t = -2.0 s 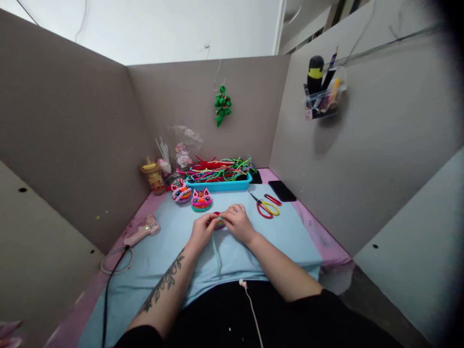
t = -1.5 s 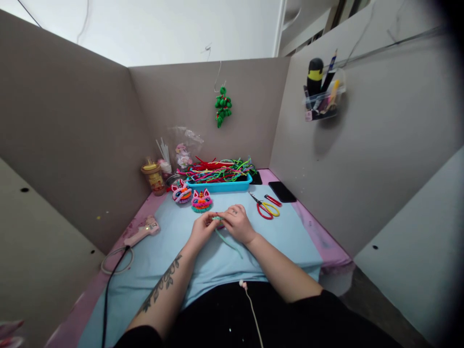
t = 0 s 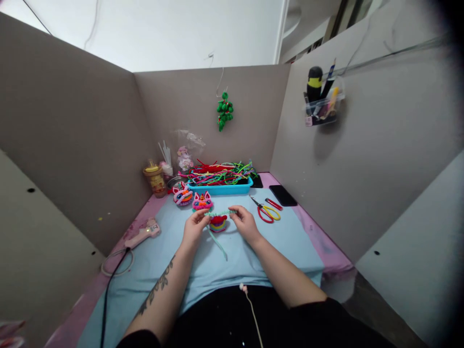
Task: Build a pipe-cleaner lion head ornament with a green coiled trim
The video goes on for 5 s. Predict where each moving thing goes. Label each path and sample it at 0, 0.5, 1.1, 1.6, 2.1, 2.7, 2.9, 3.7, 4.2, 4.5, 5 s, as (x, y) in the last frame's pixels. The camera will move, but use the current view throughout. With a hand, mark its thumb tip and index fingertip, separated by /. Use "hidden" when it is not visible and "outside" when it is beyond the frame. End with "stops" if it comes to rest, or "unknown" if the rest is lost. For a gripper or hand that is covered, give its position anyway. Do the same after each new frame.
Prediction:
mint green coiled pipe cleaner: (216, 214) (219, 217) (210, 217) (196, 214) (179, 201) (205, 205) (204, 205) (192, 217) (195, 216) (195, 216) (199, 218)
scissors with red and yellow handles: (265, 211) (265, 211) (262, 210) (246, 220) (218, 239) (221, 237) (220, 236) (212, 215) (228, 180) (225, 164) (254, 199)
left hand: (210, 217)/(208, 210) (215, 219)/(214, 223) (201, 211)/(200, 213) (192, 207)/(189, 202) (192, 210)/(186, 205) (207, 223)/(205, 223) (206, 224)/(205, 225) (177, 206)/(173, 210) (182, 195)/(178, 196) (187, 202)/(187, 202) (197, 220)/(200, 217)
right hand: (232, 214)/(229, 209) (237, 209)/(236, 204) (266, 217)/(269, 213) unknown

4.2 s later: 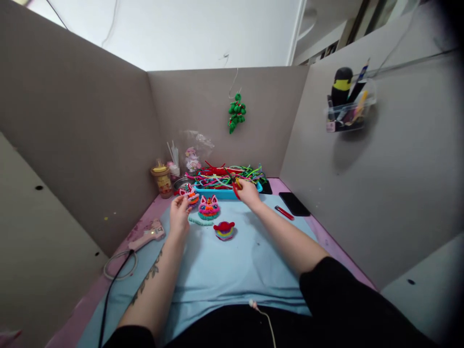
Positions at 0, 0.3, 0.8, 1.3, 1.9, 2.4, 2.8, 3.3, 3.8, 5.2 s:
mint green coiled pipe cleaner: (201, 221) (201, 221) (205, 224) (204, 212) (182, 206) (178, 206) (183, 205) (210, 214) (213, 217) (219, 226)
red pipe-cleaner lion head with yellow and purple stripes: (225, 230) (225, 230) (225, 230) (225, 230) (229, 223) (235, 220) stops
scissors with red and yellow handles: (237, 186) (234, 168) (263, 207) (251, 214) (267, 220) stops
left hand: (188, 199)/(185, 199) (193, 206)/(193, 206) (202, 225)/(205, 222) (201, 216)/(201, 210) (183, 204)/(179, 200) (180, 204)/(176, 201) (185, 205)/(182, 200) (207, 216)/(208, 211) (214, 222)/(213, 215) (217, 227)/(218, 224)
right hand: (234, 189)/(235, 190) (233, 172)/(236, 171) (260, 211)/(263, 209) (251, 217)/(250, 217) (229, 231)/(225, 216) (192, 233)/(190, 218) (205, 245)/(209, 235) (221, 218)/(224, 223) (222, 218)/(222, 217) (219, 225)/(218, 223)

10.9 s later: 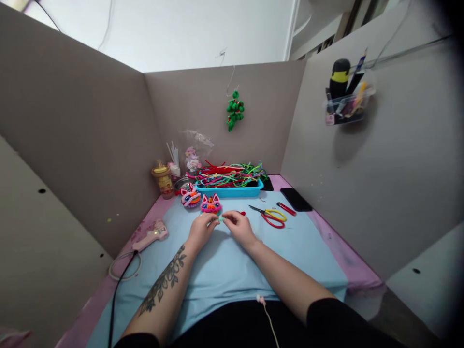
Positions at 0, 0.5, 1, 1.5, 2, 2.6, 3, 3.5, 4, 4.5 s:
mint green coiled pipe cleaner: (220, 219) (220, 221) (219, 221) (221, 216) (221, 215) (241, 201) (233, 206) (232, 204) (230, 207) (226, 213)
red pipe-cleaner lion head with yellow and purple stripes: (241, 214) (241, 214) (241, 214) (241, 214) (241, 214) (241, 214) (235, 217) (224, 212) stops
left hand: (218, 222)/(218, 220) (220, 223)/(219, 220) (220, 225)/(220, 221) (219, 223)/(219, 215) (216, 218)/(217, 216) (225, 224)/(224, 216) (231, 224)/(224, 211) (226, 216)/(216, 205) (225, 212)/(226, 210) (226, 215)/(222, 212)
right hand: (224, 220)/(222, 217) (223, 221)/(221, 219) (224, 220)/(222, 219) (229, 214)/(228, 213) (227, 217)/(224, 212) (246, 204)/(248, 206) (237, 210)/(239, 210) (237, 209)/(238, 208) (238, 211)/(236, 210) (235, 214)/(232, 214)

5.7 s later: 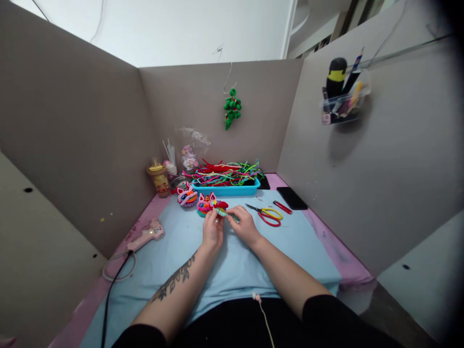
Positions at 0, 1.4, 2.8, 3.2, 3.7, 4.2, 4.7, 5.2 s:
left hand: (217, 210)/(217, 211) (211, 207)/(216, 205) (206, 207)/(212, 200) stops

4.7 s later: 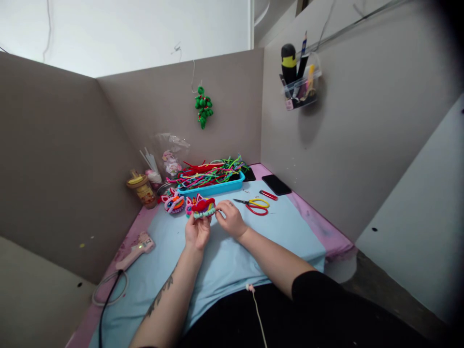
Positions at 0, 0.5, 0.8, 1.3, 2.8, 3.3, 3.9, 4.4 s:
mint green coiled pipe cleaner: (204, 214) (202, 217) (202, 219) (206, 219) (209, 217) (210, 226) (217, 222) (217, 231)
red pipe-cleaner lion head with yellow and purple stripes: (204, 207) (200, 209) (201, 210) (204, 210) (207, 209) (206, 213) (205, 217) (205, 218)

